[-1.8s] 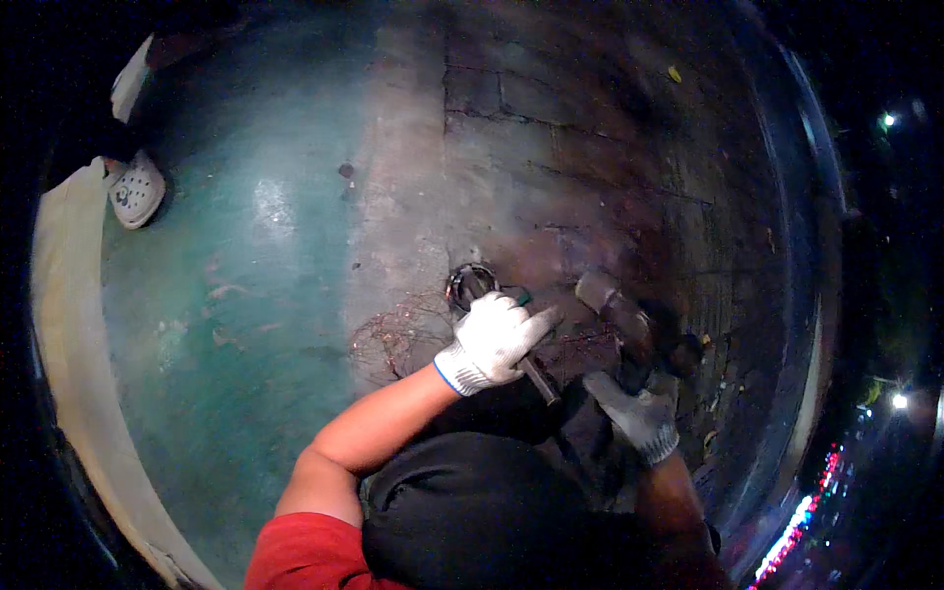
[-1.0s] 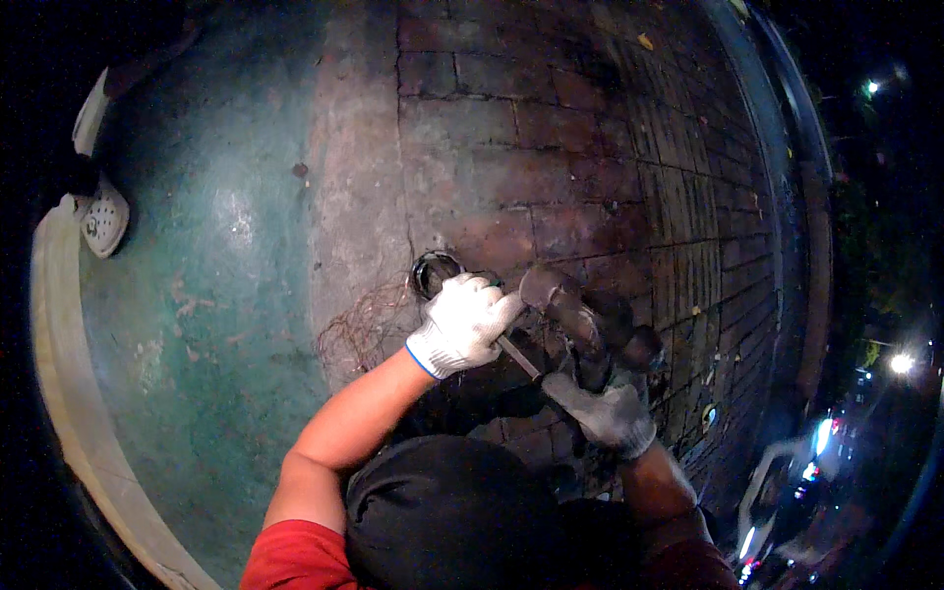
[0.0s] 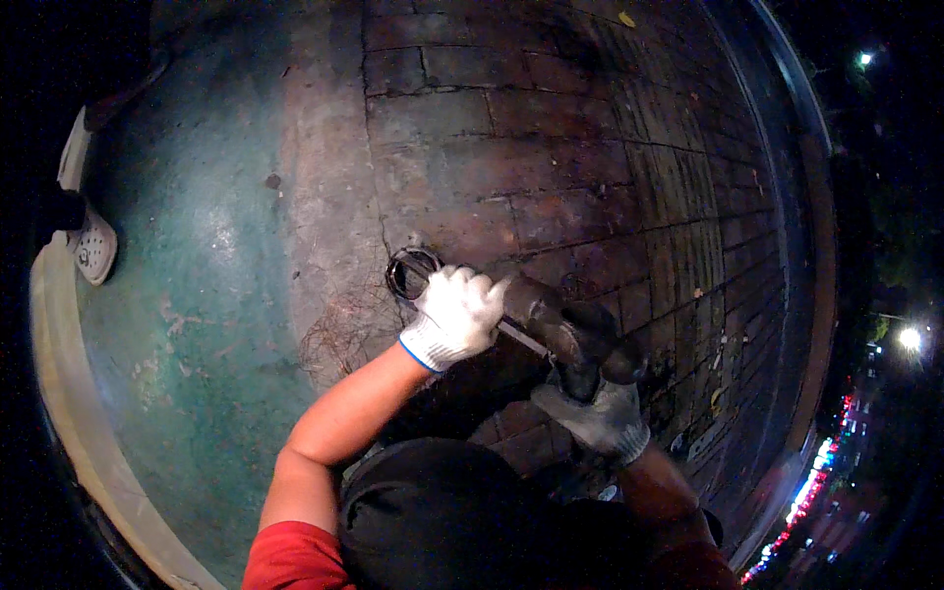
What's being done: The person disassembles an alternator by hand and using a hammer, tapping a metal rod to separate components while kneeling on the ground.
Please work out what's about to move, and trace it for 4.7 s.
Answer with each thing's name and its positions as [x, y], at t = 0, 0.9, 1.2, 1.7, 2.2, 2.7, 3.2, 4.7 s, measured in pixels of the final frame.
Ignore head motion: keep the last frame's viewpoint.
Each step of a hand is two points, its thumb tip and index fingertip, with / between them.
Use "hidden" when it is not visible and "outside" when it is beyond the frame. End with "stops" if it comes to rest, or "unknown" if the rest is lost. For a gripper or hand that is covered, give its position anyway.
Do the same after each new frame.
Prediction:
ball-peen hammer: [575, 354] [611, 403] [752, 436] [605, 381] [686, 411] [659, 404] [562, 212] [541, 209]
long metal rod: [475, 310] [466, 305] [464, 289] [460, 286] [507, 368] [340, 284] [259, 241] [308, 211]
left hand: [491, 307]/[504, 276] [485, 307]/[498, 268] [477, 289]/[488, 249] [470, 298]/[476, 257] [517, 373]/[533, 352] [364, 248]/[372, 237] [189, 226]/[225, 198] [361, 350]/[364, 320]
right hand: [544, 391]/[547, 341] [584, 429]/[583, 386] [648, 417]/[669, 366] [576, 413]/[575, 364] [634, 434]/[650, 380] [618, 437]/[623, 407] [566, 223]/[573, 215] [460, 293]/[472, 296]

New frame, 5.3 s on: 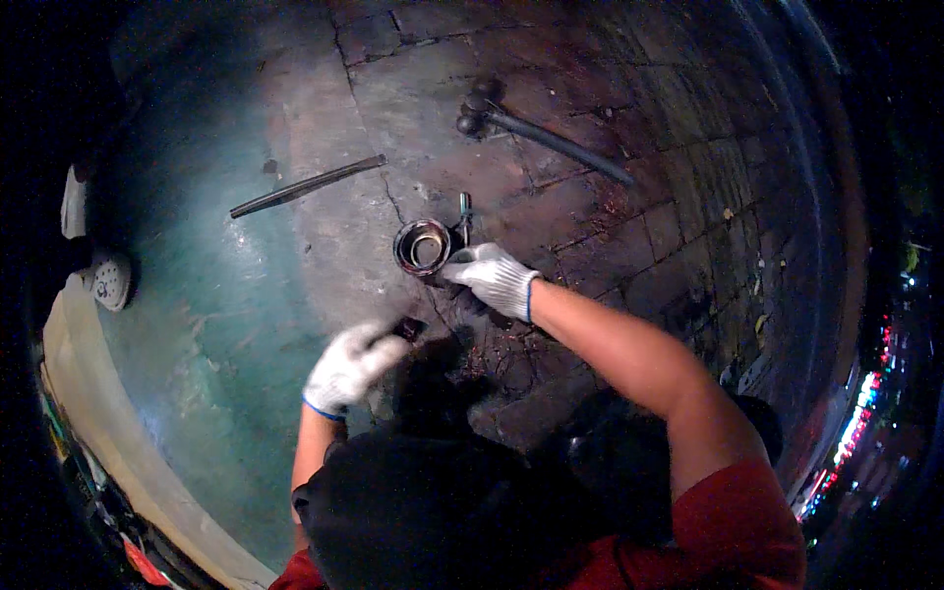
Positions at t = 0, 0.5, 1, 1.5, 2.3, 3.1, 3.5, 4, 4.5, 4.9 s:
round metal coil housing: [423, 249] [442, 201] [462, 184] [435, 223] [428, 226] [450, 237] [475, 242] [445, 252] [478, 260] [493, 287]
tangled copper wire: [465, 347] [315, 340] [394, 311] [463, 324] [440, 297] [503, 305] [552, 323] [506, 332] [534, 296] [568, 324]
left hand: [395, 343]/[389, 319] [388, 210]/[419, 215] [431, 204]/[470, 173] [413, 263]/[440, 216] [381, 236]/[428, 206] [399, 221]/[452, 212] [456, 256]/[476, 222] [385, 246]/[446, 229] [448, 268]/[475, 246] [489, 302]/[494, 283]
right hand: [446, 272]/[444, 276] [479, 241]/[472, 238] [538, 241]/[537, 246] [481, 256]/[472, 258] [509, 287]/[508, 286] [483, 259]/[482, 231] [480, 298]/[494, 306] [515, 220]/[510, 215] [513, 293]/[517, 299] [522, 245]/[530, 276]

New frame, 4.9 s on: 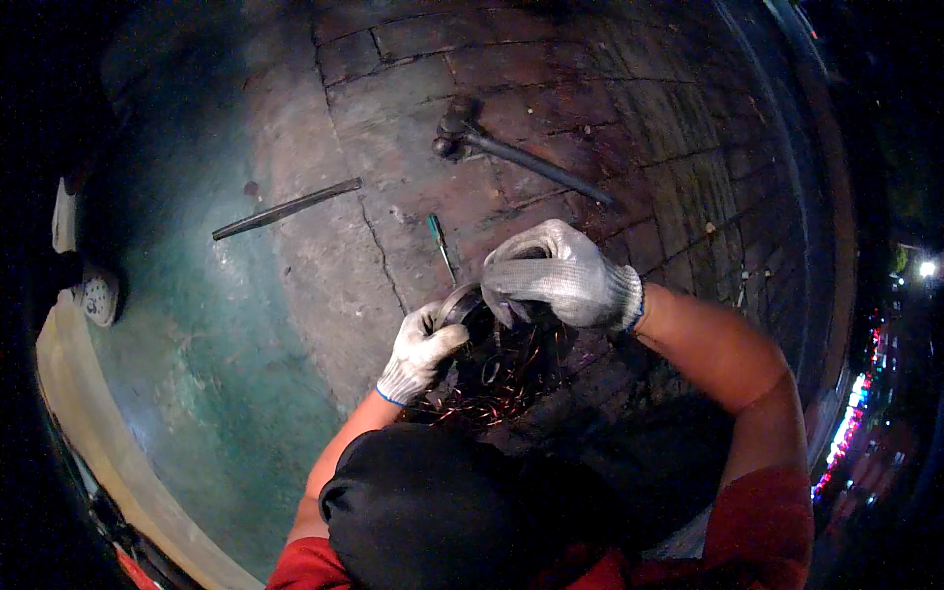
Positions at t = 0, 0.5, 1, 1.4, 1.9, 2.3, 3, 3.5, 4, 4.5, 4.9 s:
round metal coil housing: [466, 313] [464, 310] [459, 307] [474, 316] [462, 329] [402, 327] [428, 327] [425, 341] [421, 323] [422, 319] [433, 318]
tangled copper wire: [487, 394] [506, 398] [509, 403] [513, 411] [528, 418] [519, 376] [524, 399] [535, 388] [507, 366] stops
left hand: [462, 328]/[469, 307] [489, 336]/[467, 291] [493, 333]/[460, 309] [492, 339]/[468, 298] [489, 364]/[459, 325] [416, 344]/[412, 309] [425, 344]/[421, 313] [417, 353]/[424, 335] [401, 331]/[415, 314] [397, 322]/[423, 302] [402, 318]/[434, 297]
right hand: [487, 279]/[497, 308] [498, 319]/[508, 344] [511, 352]/[524, 345] [522, 371]/[529, 363] [523, 395]/[548, 377] [570, 348]/[596, 336] [528, 381]/[559, 369] [603, 349]/[629, 340] [552, 373]/[577, 360] [549, 381]/[569, 369] [549, 394]/[566, 380]

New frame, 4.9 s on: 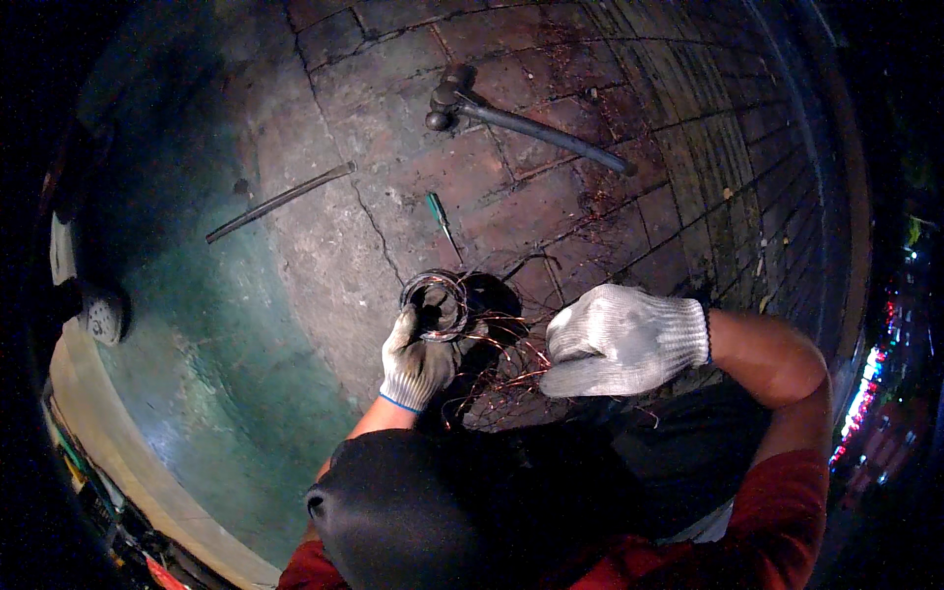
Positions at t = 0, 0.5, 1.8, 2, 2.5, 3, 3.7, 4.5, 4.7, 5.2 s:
round metal coil housing: [435, 305] [449, 312] [458, 290] [443, 291] [460, 299] [466, 306] [371, 287] [376, 302] [377, 299] [391, 294]
tangled copper wire: [509, 369] [522, 376] [531, 374] [527, 364] [528, 364] [521, 370] [458, 359] [497, 321] [510, 307] [524, 288]
left hand: [402, 308]/[436, 283] [420, 315]/[449, 289] [436, 303]/[459, 277] [428, 312]/[448, 283] [444, 319]/[461, 275] [439, 295]/[459, 273] [385, 292]/[394, 284] [391, 323]/[376, 299] [378, 313]/[365, 295] [403, 310]/[386, 274]
right hand: [556, 392]/[576, 374] [567, 373]/[576, 357] [481, 324]/[494, 309] [474, 303]/[475, 295] [503, 298]/[494, 293] [487, 260]/[486, 278] [505, 372]/[527, 358] [584, 264]/[604, 256] [593, 243]/[612, 237] [617, 157]/[623, 165]

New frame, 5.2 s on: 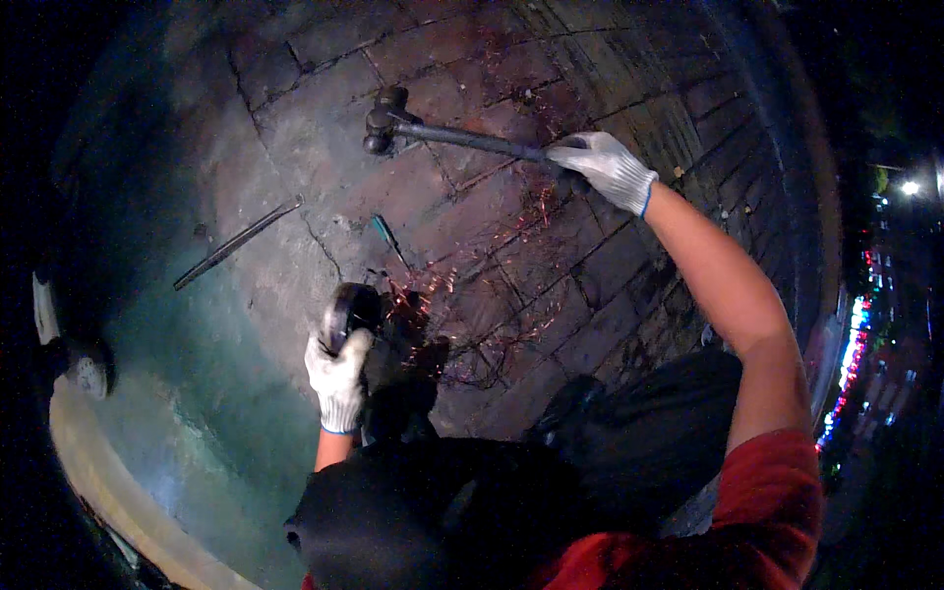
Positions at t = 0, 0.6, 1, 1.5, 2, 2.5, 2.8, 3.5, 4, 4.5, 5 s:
round metal coil housing: [351, 317] [380, 303] [375, 318] [346, 314] [344, 313] [377, 306] [382, 308] [368, 320] [325, 313] [363, 302] [380, 308]
tangled copper wire: [479, 295] [498, 341] [483, 347] [527, 303] [535, 270] [531, 290] [517, 359] [498, 370] [488, 335] [441, 338] [478, 365]
left hand: [363, 331]/[344, 299] [404, 334]/[371, 293] [342, 320]/[363, 300] [319, 321]/[337, 300] [289, 321]/[332, 290] [315, 306]/[367, 279] [328, 316]/[374, 288] [344, 326]/[353, 307] [285, 331]/[304, 301] [317, 317]/[348, 288] [366, 328]/[379, 284]
right hand: [554, 154]/[564, 161] [438, 327]/[452, 310] [451, 334]/[469, 318] [560, 281]/[553, 271] [575, 204]/[578, 201] [418, 356]/[406, 302] [415, 324]/[436, 294] [426, 362]/[458, 366] [519, 313]/[534, 308] [397, 359]/[396, 317] [412, 354]/[441, 351]

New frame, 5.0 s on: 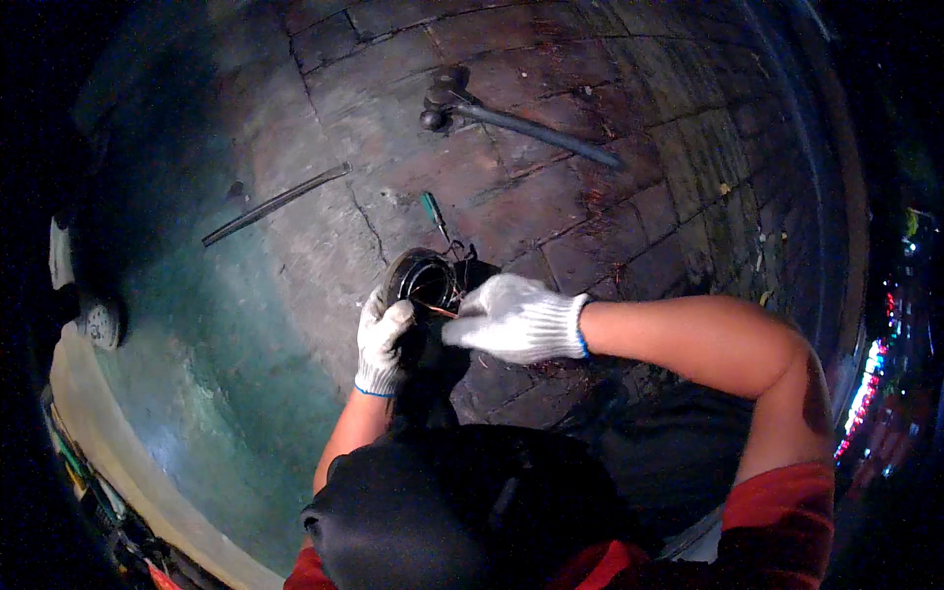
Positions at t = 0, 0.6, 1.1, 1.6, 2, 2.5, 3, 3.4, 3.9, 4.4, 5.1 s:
round metal coil housing: [420, 286] [356, 283] [392, 281] [416, 272] [402, 277] [386, 282] [410, 279] [426, 288] [399, 283] [358, 280] [417, 249]
tangled copper wire: [516, 354] [531, 303] [499, 343] [525, 344] [504, 350] [507, 352] [514, 358] [514, 353] [475, 354] [505, 336] [513, 365]
left hand: [405, 305]/[420, 262] [317, 301]/[336, 271] [340, 285]/[377, 260] [400, 291]/[416, 251] [378, 288]/[398, 259] [343, 296]/[373, 265] [391, 306]/[409, 253] [408, 315]/[424, 265] [358, 290]/[385, 263] [318, 285]/[337, 259] [418, 252]/[401, 257]
right hand: [451, 336]/[479, 336] [569, 275]/[571, 277] [501, 233]/[498, 206] [470, 301]/[478, 290] [464, 343]/[465, 340] [478, 330]/[479, 313] [446, 290]/[438, 285] [457, 292]/[465, 307] [462, 368]/[468, 353] [555, 333]/[559, 318] [467, 312]/[486, 316]

